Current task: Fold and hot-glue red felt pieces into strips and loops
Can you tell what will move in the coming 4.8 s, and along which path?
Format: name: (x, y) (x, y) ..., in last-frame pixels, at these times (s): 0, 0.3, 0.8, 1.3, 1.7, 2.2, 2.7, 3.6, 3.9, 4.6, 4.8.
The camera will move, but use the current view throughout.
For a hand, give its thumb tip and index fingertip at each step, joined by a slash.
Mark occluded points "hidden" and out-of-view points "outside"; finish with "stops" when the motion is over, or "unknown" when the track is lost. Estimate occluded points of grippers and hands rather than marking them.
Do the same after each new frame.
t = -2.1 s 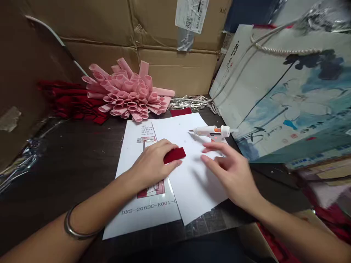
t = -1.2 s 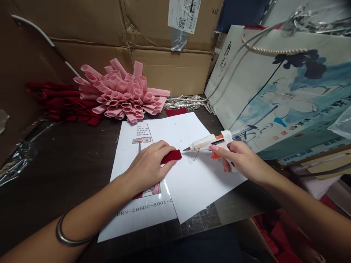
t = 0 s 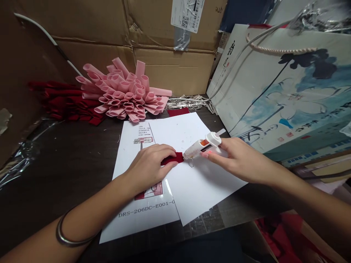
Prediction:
white hot glue gun: (204, 144) (204, 144) (201, 141) (214, 139) (214, 133) stops
red felt strip: (171, 159) (171, 158) (172, 158) (172, 158) (172, 153) (176, 148) (182, 159) (182, 170) (181, 173) (173, 161) (174, 156)
left hand: (176, 161)/(180, 159) (176, 161)/(180, 160) (175, 161)/(179, 160) (174, 163)/(178, 153) (175, 157)/(177, 147) (175, 154)/(180, 141) (174, 156)/(177, 150) (176, 154)/(175, 159) (176, 151)/(177, 154) (180, 160)/(179, 165) (179, 156)/(177, 160)
right hand: (204, 153)/(218, 160) (204, 151)/(218, 159) (200, 149)/(216, 156) (210, 148)/(214, 156) (206, 138)/(207, 140) (182, 165)/(187, 148) (180, 155)/(178, 155) (182, 156)/(181, 161) (182, 153)/(183, 159) (182, 148)/(184, 151) (182, 146)/(184, 153)

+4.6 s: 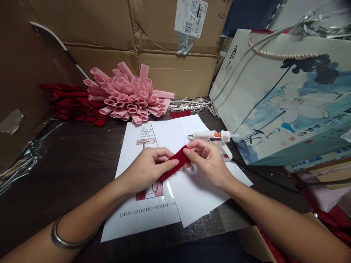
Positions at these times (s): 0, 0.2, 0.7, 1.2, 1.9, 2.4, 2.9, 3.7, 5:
red felt strip: (174, 163) (175, 158) (174, 157) (172, 151) (109, 98) hidden hidden hidden hidden
red felt square: (180, 114) (180, 114) (180, 114) (180, 114) (180, 114) (180, 114) (180, 114) (187, 111) (173, 147)
left hand: (181, 162)/(180, 167) (180, 158)/(178, 162) (175, 154)/(174, 164) (167, 148)/(167, 155) (102, 107)/(103, 105) unknown
right hand: (183, 150)/(185, 153) (183, 148)/(185, 155) (185, 146)/(188, 154) (185, 147)/(186, 151) (183, 154)/(182, 151) (179, 160)/(177, 160) (175, 166)/(173, 167) (176, 165)/(174, 169) (181, 153)/(185, 137)

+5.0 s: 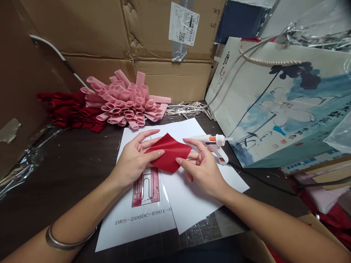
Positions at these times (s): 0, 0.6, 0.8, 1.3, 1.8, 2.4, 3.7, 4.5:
red felt square: (168, 153) (167, 163) (166, 164) (169, 166) (165, 166) (172, 165) stops
left hand: (168, 152)/(161, 131) (167, 155)/(162, 149) (166, 155)/(159, 155) (168, 157)/(160, 157) (158, 161)/(162, 151) (169, 155)/(168, 151) (168, 171)/(171, 162) (170, 173)/(169, 155)
right hand: (176, 158)/(181, 142) (194, 160)/(194, 153) (227, 168)/(248, 149) (206, 167)/(205, 155) (175, 179)/(168, 172) (189, 164)/(178, 160) (181, 169)/(173, 157) (186, 169)/(182, 162)

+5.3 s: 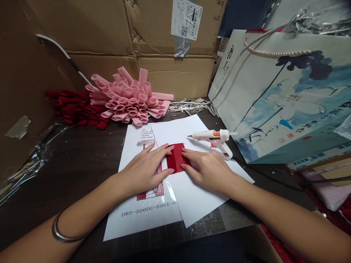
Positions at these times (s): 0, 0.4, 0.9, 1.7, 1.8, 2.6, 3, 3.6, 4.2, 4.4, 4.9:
left hand: (173, 170)/(173, 150) (176, 170)/(174, 151) (178, 170)/(176, 148) (173, 165)/(176, 149) (173, 166)/(176, 149) (164, 158)/(168, 162) (162, 159)/(165, 163) (161, 160)/(167, 162) (159, 155)/(166, 157) (160, 151)/(167, 149) (170, 157)/(172, 158)
right hand: (185, 164)/(181, 155) (184, 166)/(176, 160) (185, 166)/(179, 160) (183, 169)/(172, 167) (183, 169)/(170, 167) (182, 171)/(168, 164) (182, 176)/(167, 172) (187, 187)/(172, 184) (184, 176)/(168, 170) stops

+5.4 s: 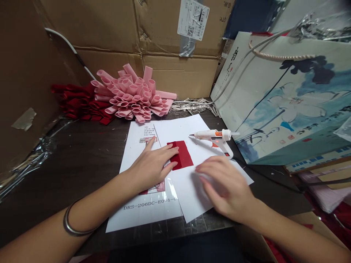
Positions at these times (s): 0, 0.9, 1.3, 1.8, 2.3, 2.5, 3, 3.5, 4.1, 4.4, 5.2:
white hot glue gun: (217, 136) (210, 136) (206, 134) (204, 133) (204, 134) (204, 134) (209, 137) (217, 147) (218, 150) (218, 149) (215, 147)
right hand: (206, 180)/(197, 172) (207, 143)/(209, 150) (204, 141)/(209, 149) (202, 140)/(211, 148) (203, 141)/(211, 148) (203, 141)/(209, 148) (206, 143)/(211, 152) (215, 154)/(222, 163) (216, 157)/(227, 166) (216, 156)/(232, 166) (214, 154)/(230, 163)

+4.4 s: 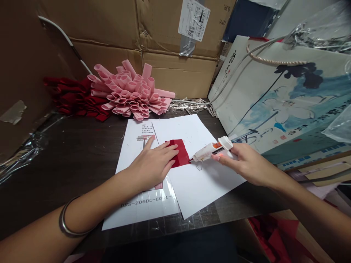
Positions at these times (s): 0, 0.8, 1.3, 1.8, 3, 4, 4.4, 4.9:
white hot glue gun: (215, 148) (213, 145) (213, 143) (205, 143) (212, 131) stops
red felt square: (179, 153) (179, 153) (179, 153) (179, 153) (179, 153) (173, 153) stops
left hand: (173, 160)/(178, 153) (173, 160)/(178, 154) (173, 159)/(179, 153) (173, 159)/(179, 153) (176, 161)/(179, 155) (175, 164)/(173, 145) stops
right hand: (213, 155)/(229, 164) (211, 152)/(226, 161) (210, 150)/(221, 159) (202, 151)/(208, 155) (196, 146)/(189, 151) (181, 157)/(172, 144) (178, 160)/(169, 146) (177, 161)/(167, 147)

